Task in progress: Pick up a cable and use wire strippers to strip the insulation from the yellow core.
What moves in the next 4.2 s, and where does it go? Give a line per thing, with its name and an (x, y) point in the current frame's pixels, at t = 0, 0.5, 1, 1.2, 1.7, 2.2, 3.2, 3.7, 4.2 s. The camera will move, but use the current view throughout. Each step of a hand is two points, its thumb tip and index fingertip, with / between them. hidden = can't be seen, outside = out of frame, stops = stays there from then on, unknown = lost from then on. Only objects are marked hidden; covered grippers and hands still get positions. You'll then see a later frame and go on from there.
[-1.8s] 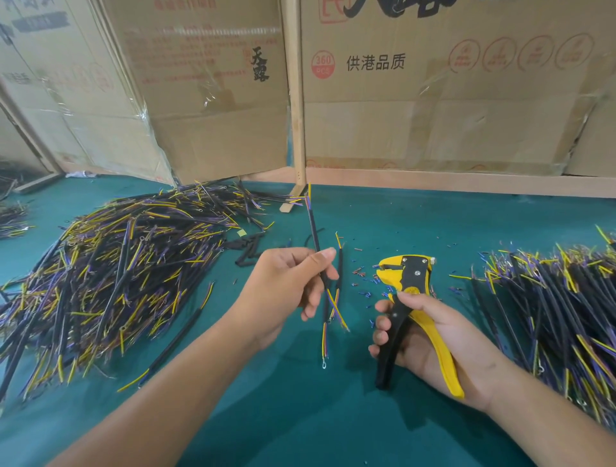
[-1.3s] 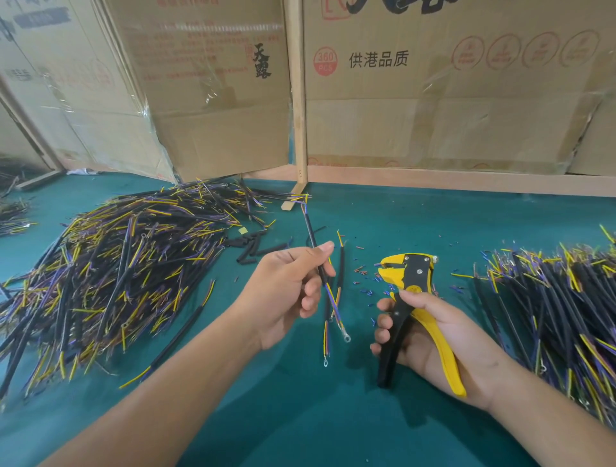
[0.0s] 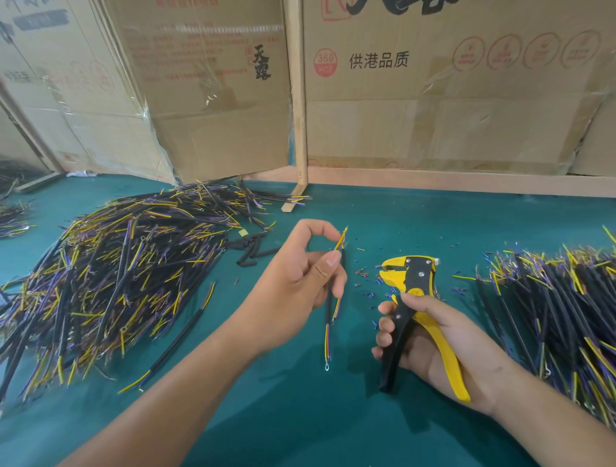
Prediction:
yellow and black wire stripper: (413, 305) (413, 305) (426, 309) (426, 312) (431, 309) (436, 308) (423, 312) (411, 325) (410, 329)
black cable with colored cores: (333, 253) (338, 260) (387, 302) (387, 301) (391, 307) (400, 303) (343, 284) stops
left hand: (333, 250)/(336, 248) (337, 259)/(339, 261) (385, 300)/(385, 309) (382, 299)/(384, 309) (384, 304)/(389, 311) (388, 310)/(395, 308) (355, 298)/(357, 272) (343, 295)/(353, 254) (343, 295)/(354, 255)
right hand: (394, 296)/(375, 313) (396, 295)/(376, 310) (387, 305)/(377, 312) (393, 307)/(382, 309) (394, 308)/(393, 310) (402, 307)/(390, 311) (389, 322)/(386, 323) (385, 344)/(382, 346) (300, 304)/(305, 325)

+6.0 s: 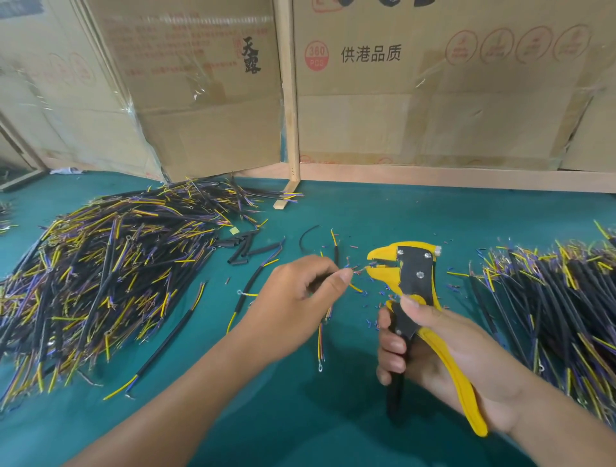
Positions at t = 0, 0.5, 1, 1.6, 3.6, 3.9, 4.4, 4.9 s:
yellow and black wire stripper: (414, 313) hidden hidden hidden (400, 325) (390, 332) (401, 324) (393, 330)
black cable with colored cores: (320, 280) hidden hidden hidden (303, 279) (276, 277) (308, 285) (297, 283)

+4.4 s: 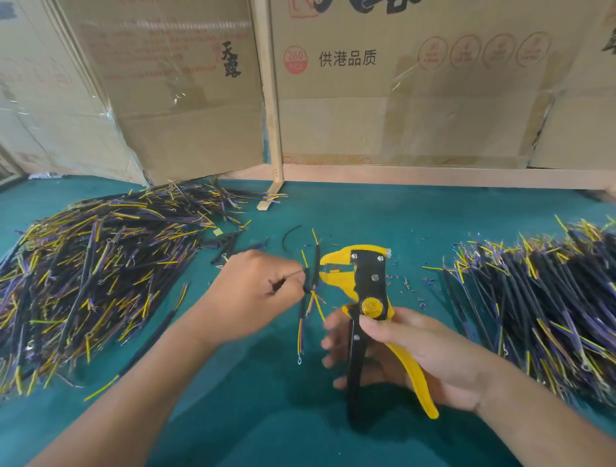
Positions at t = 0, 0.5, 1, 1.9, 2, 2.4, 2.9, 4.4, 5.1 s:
yellow and black wire stripper: (372, 315) (364, 320) (355, 329) (357, 319) (359, 317) (365, 314) (376, 312) (409, 288) (468, 273)
black cable with colored cores: (284, 281) (273, 279) (279, 286) (273, 274) (273, 271) (279, 271) (275, 272) hidden hidden
black cable with colored cores: (149, 345) (149, 345) (149, 345) (149, 345) (149, 345) (149, 345) (149, 345) (189, 304) (292, 239)
left hand: (299, 278)/(276, 293) (311, 283)/(303, 298) (288, 277)/(286, 294) (294, 275)/(291, 285) (296, 269)/(288, 281) (308, 263)/(305, 271) (306, 267)/(300, 276) (203, 277)/(183, 278) (297, 243)/(297, 257)
right hand: (350, 324)/(321, 331) (347, 328)/(324, 337) (340, 338)/(316, 344) (333, 329)/(335, 338) (338, 326)/(344, 335) (340, 322)/(328, 329) (343, 326)/(348, 342) (405, 259)/(372, 281) (450, 252)/(431, 266)

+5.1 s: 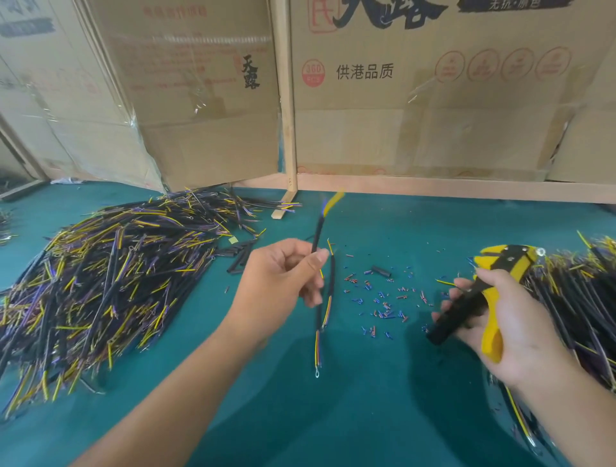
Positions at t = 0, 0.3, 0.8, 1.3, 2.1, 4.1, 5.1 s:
yellow and black wire stripper: (489, 289) (449, 297) (447, 297) (443, 297) (412, 313) (400, 328) (422, 315)
black cable with colored cores: (315, 252) (321, 259) (324, 253) (327, 266) (311, 274) (332, 273) (329, 276)
left hand: (317, 255)/(316, 269) (327, 261)/(326, 286) (325, 253)/(342, 262) (334, 260)/(342, 256) (333, 271)/(340, 271) (336, 270)/(349, 274) (335, 276)/(346, 276)
right hand: (470, 267)/(451, 281) (433, 279)/(411, 295) (428, 279)/(406, 296) (424, 281)/(403, 298) (397, 301)/(367, 323) (329, 269)/(305, 291) (396, 306)/(401, 341)

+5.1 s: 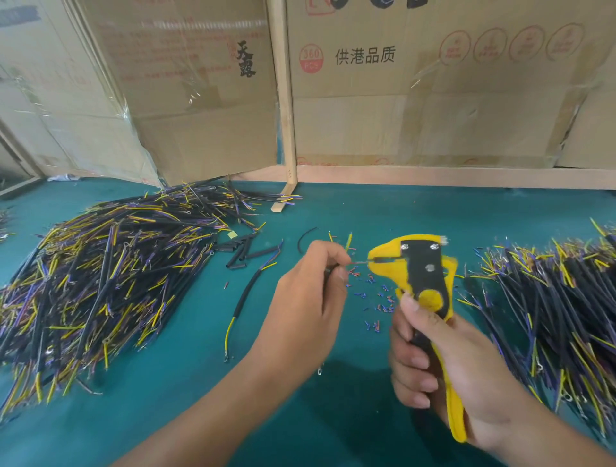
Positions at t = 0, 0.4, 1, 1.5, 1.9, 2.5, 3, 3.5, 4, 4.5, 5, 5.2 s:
yellow and black wire stripper: (429, 310) (430, 299) (404, 328) (412, 328) (411, 330) (447, 296) (410, 316) (409, 310) (412, 311) (411, 315) (455, 294) (453, 296)
black cable with colored cores: (330, 270) (305, 273) (324, 306) (326, 297) (319, 288) (310, 284) (300, 273) (314, 287) (388, 314) hidden hidden hidden
left hand: (336, 269)/(347, 269) (334, 259)/(322, 267) (347, 288)/(341, 276) (345, 286)/(346, 282) (337, 295)/(341, 291) (320, 296)/(324, 285) (316, 273)/(324, 265) (337, 278)/(338, 260) (394, 242)/(394, 254) (445, 205)/(442, 210) (194, 264)/(190, 262) (181, 275)/(187, 268)
right hand: (401, 300)/(407, 337) (407, 305)/(384, 310) (390, 349)/(356, 347) (389, 346)/(366, 349) (395, 342)/(373, 360) (435, 273)/(432, 322) (393, 319)/(371, 335) (391, 307)/(374, 324) (391, 305)/(382, 327) (391, 295)/(382, 320) (435, 277)/(417, 293) (432, 278)/(415, 293)

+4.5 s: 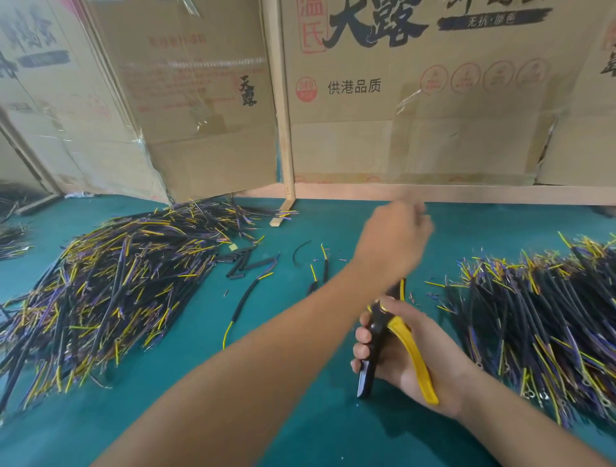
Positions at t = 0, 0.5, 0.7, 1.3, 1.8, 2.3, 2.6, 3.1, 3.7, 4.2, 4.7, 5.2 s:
yellow and black wire stripper: (387, 318) (428, 300) (426, 301) (424, 300) (416, 296) (369, 288) (376, 295) (386, 292) (387, 291) (386, 292) (376, 295) (356, 318)
black cable with colored cores: hidden hidden hidden hidden (250, 258) (290, 271) (298, 274) (293, 259) (281, 259) (288, 264) (282, 273) (287, 285)
left hand: (419, 220)/(418, 224) (197, 274)/(194, 272) (185, 283)/(190, 277) (193, 277)/(191, 278) (244, 238)/(261, 234) (282, 269)/(291, 261) (299, 271)/(294, 257) (297, 256)/(303, 266) (288, 254)/(298, 232) (292, 264)/(306, 262) (298, 275)/(297, 266) (303, 293)/(300, 231)
right hand: (370, 300)/(362, 322) (411, 284)/(395, 298) (409, 285)/(393, 298) (404, 284)/(392, 300) (397, 288)/(383, 300) (352, 288)/(345, 304) (356, 296)/(351, 313) (367, 293)/(357, 307) (368, 293)/(357, 306) (368, 293)/(356, 307) (359, 302)/(353, 312) (339, 336)/(326, 343)

